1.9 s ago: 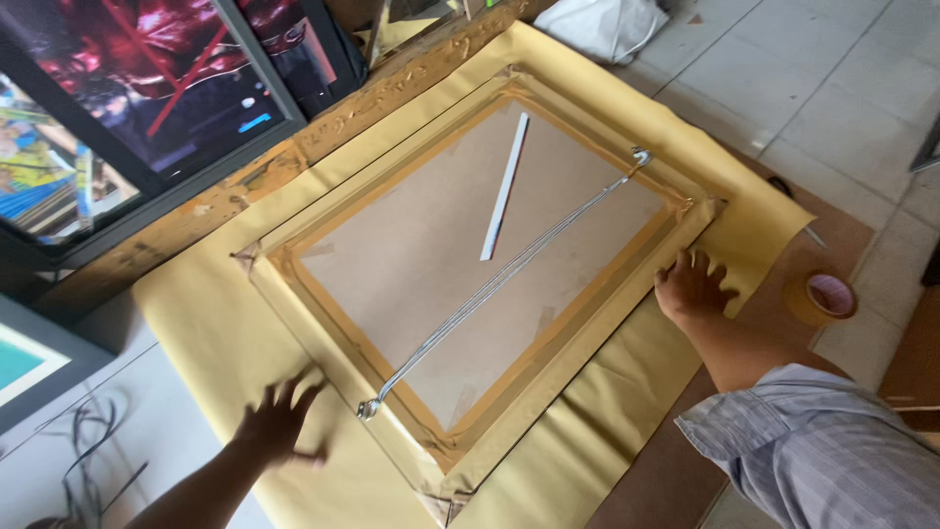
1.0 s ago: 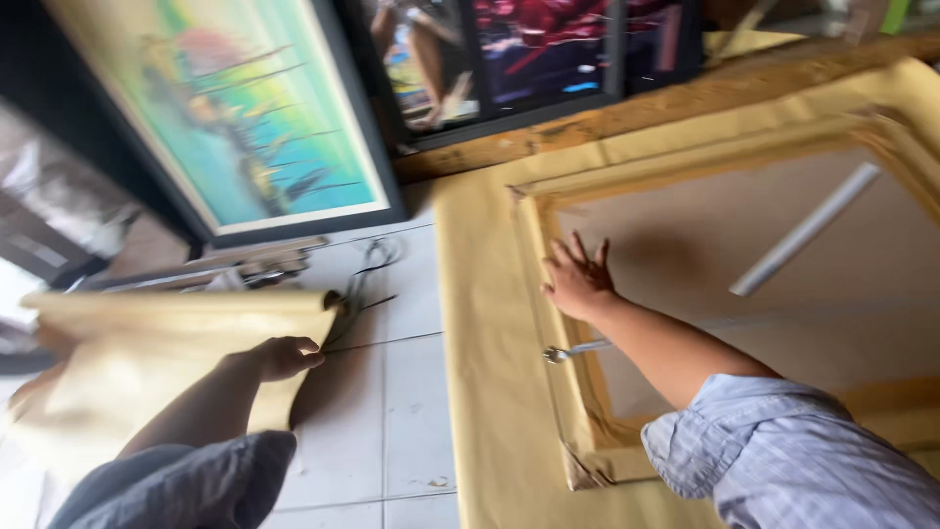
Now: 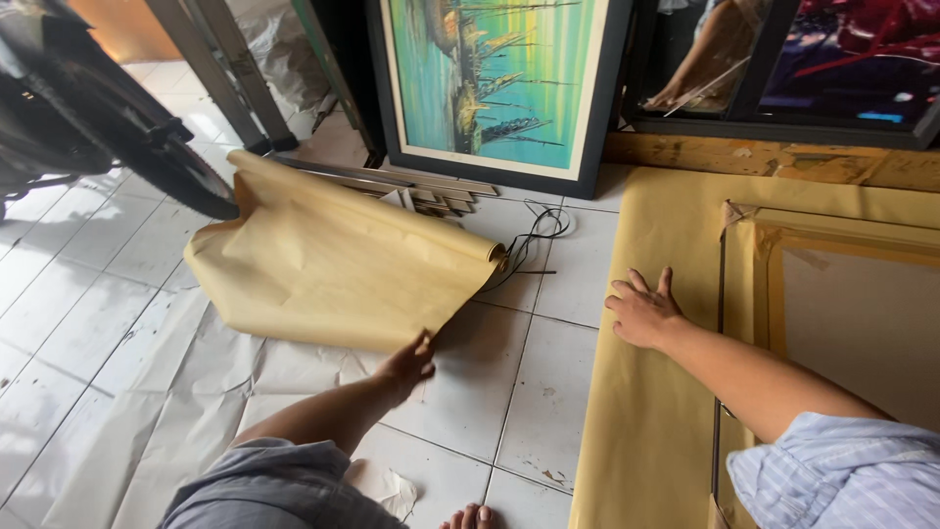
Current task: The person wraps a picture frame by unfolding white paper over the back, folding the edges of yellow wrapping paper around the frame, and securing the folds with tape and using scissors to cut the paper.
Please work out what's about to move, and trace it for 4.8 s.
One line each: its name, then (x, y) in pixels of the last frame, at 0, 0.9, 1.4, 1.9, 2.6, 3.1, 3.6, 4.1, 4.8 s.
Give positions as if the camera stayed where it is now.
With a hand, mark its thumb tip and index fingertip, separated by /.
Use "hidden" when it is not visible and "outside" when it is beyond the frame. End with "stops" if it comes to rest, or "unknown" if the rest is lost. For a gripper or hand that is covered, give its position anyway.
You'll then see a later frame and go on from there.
creased white paper sheet: hidden (371, 229) (370, 224) (544, 132) outside outside outside outside outside
roll of yellow wrapping paper: (345, 257) (271, 255) (271, 255) (271, 255) hidden hidden hidden hidden hidden
left hand: (410, 388)/(429, 372) (400, 273)/(389, 254) (397, 240)/(388, 247) (593, 34)/(581, 40) outside outside outside outside (834, 179)/(800, 180)
right hand: (617, 323)/(610, 308) (425, 339)/(428, 347) (639, 278)/(644, 293) (784, 165)/(730, 188) outside outside outside outside outside

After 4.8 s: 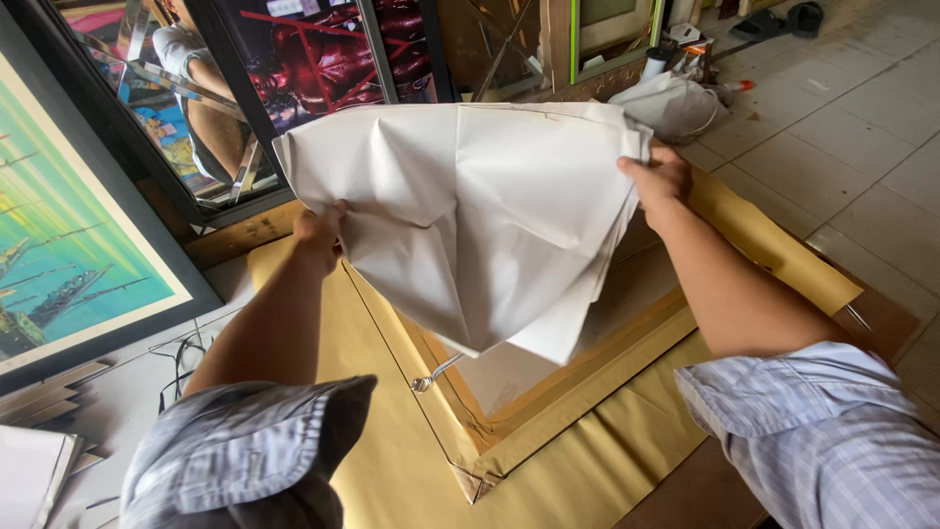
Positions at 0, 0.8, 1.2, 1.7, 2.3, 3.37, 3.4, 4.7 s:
creased white paper sheet: (463, 220) (516, 243) (512, 246) (522, 201) (537, 273) (653, 138) (655, 146) (560, 250)
left hand: (343, 203)/(333, 211) (497, 257)/(489, 231) (527, 237)/(488, 217) (384, 207)/(370, 231) (463, 183)/(468, 190) (456, 234)/(465, 201) (454, 236)/(462, 197) (451, 359)/(448, 299)
right hand: (614, 160)/(635, 153) (628, 135)/(641, 173) (546, 151)/(546, 190) (640, 209)/(645, 214) (579, 109)/(568, 151) (866, 155)/(870, 137) (866, 176)/(871, 157) (556, 289)/(567, 270)

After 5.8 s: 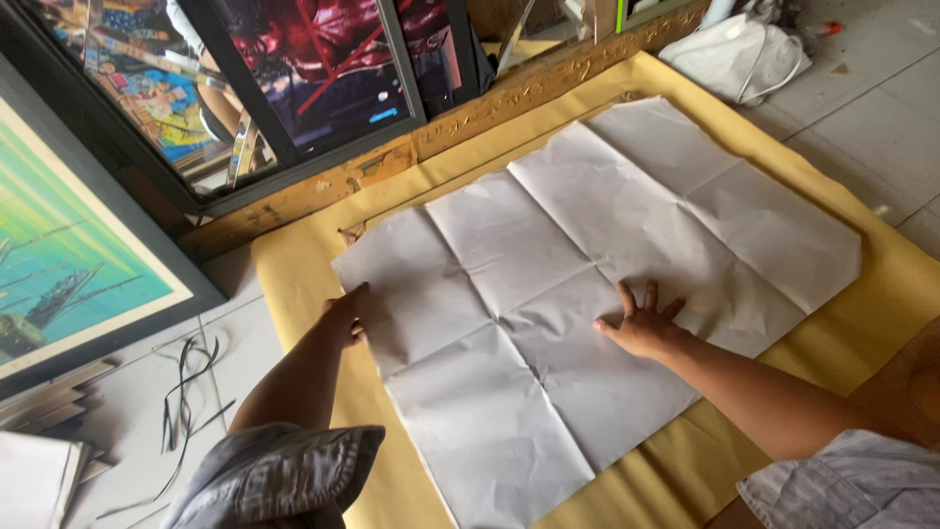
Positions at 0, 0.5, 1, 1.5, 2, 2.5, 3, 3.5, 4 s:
creased white paper sheet: (580, 279) (592, 283) (593, 278) (591, 261) (546, 316) (538, 299) (564, 283) (587, 271) (584, 272)
left hand: (369, 284)/(367, 301) (420, 258)/(400, 262) (397, 196)/(396, 220) (294, 296)/(276, 285) (333, 251)/(328, 254) (324, 301)/(287, 281) (313, 247)/(290, 250) (471, 336)/(447, 279) (435, 304)/(377, 274)
right hand: (598, 327)/(624, 288) (533, 250)/(560, 237) (587, 180)/(597, 177) (913, 241)/(898, 259) (534, 157)/(461, 216) (621, 350)/(631, 311) (610, 365)/(655, 320) (579, 323)/(598, 287) (586, 327)/(596, 289)

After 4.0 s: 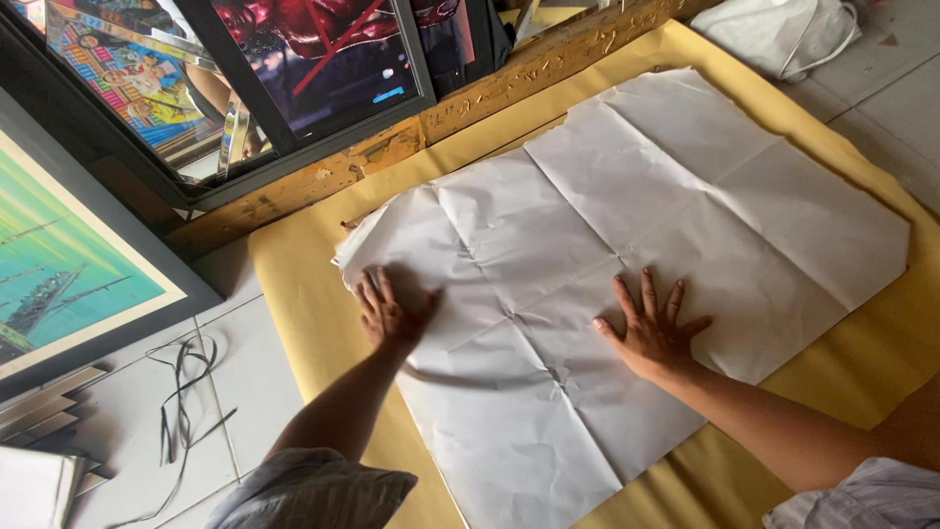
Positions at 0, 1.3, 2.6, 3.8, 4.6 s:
creased white paper sheet: (605, 264) (596, 274) (583, 276) stops
picture frame with taped backing and hanging cord: (880, 319) (880, 319) (880, 319) (584, 323) (585, 315)
left hand: (443, 299)/(380, 267) (458, 375)/(403, 330) (431, 321)/(398, 332) (409, 327)/(398, 331) (418, 324)/(407, 336)
right hand: (605, 323)/(617, 282) (547, 388)/(535, 335) (689, 400)/(687, 417) (634, 446)/(626, 459) (636, 449)/(624, 446)

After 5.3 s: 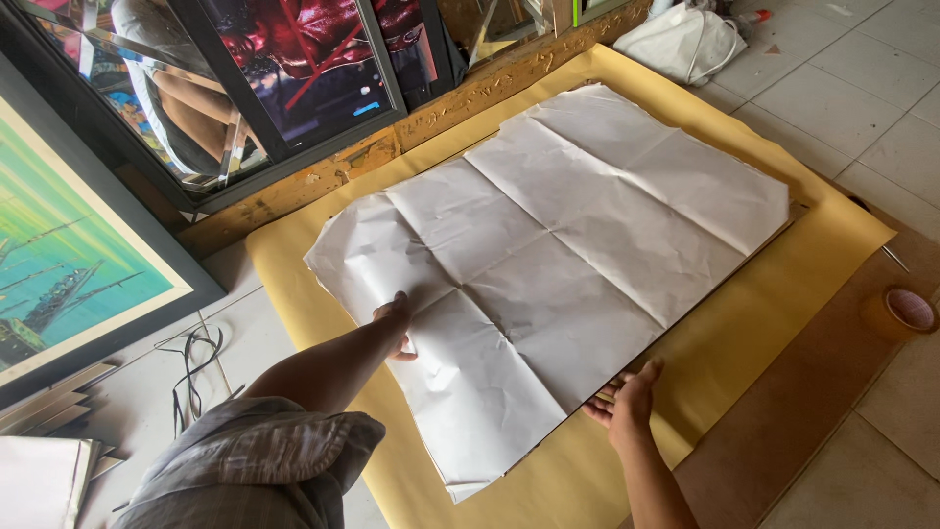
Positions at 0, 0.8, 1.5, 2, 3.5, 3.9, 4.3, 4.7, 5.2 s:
left hand: (399, 299)/(392, 319) (396, 282)/(381, 307) (348, 226)/(334, 231) (359, 215)/(350, 242) (354, 210)/(357, 220) (361, 216)/(346, 231) (358, 221)/(356, 219) (356, 238)/(351, 235) (397, 364)/(377, 315)
right hand: (655, 360)/(620, 372) (613, 354)/(607, 371) (644, 341)/(643, 347) (638, 347)/(635, 354) (639, 344)/(622, 361) (629, 345)/(630, 347) (621, 342)/(629, 372) (618, 351)/(625, 386) (620, 359)/(621, 385)

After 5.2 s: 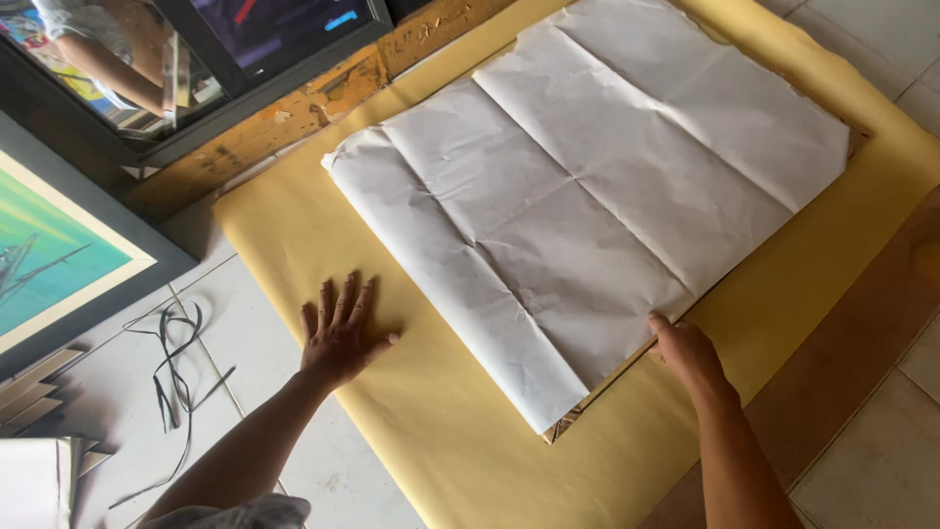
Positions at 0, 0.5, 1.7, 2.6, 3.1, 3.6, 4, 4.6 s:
creased white paper sheet: (573, 184) (569, 187) (584, 166) (584, 178) (584, 180) (597, 185) (602, 180) (590, 181)
yellow wrapping paper sheet: (389, 353) (389, 353) (389, 353) (389, 353) (373, 335) (380, 338) (384, 333) (388, 329)
left hand: (400, 336)/(373, 280) (404, 268)/(385, 236) (487, 265)/(485, 220) (455, 338)/(475, 304) (353, 344)/(303, 370) (361, 361)/(305, 382) (359, 359)/(336, 366) (347, 342)/(319, 354)
right hand: (650, 320)/(648, 346) (529, 268)/(527, 254) (689, 162)/(711, 132) (725, 201)/(742, 177) (691, 165)/(702, 145) (622, 204)/(625, 194) (690, 193)/(696, 188) (698, 208)/(700, 201)

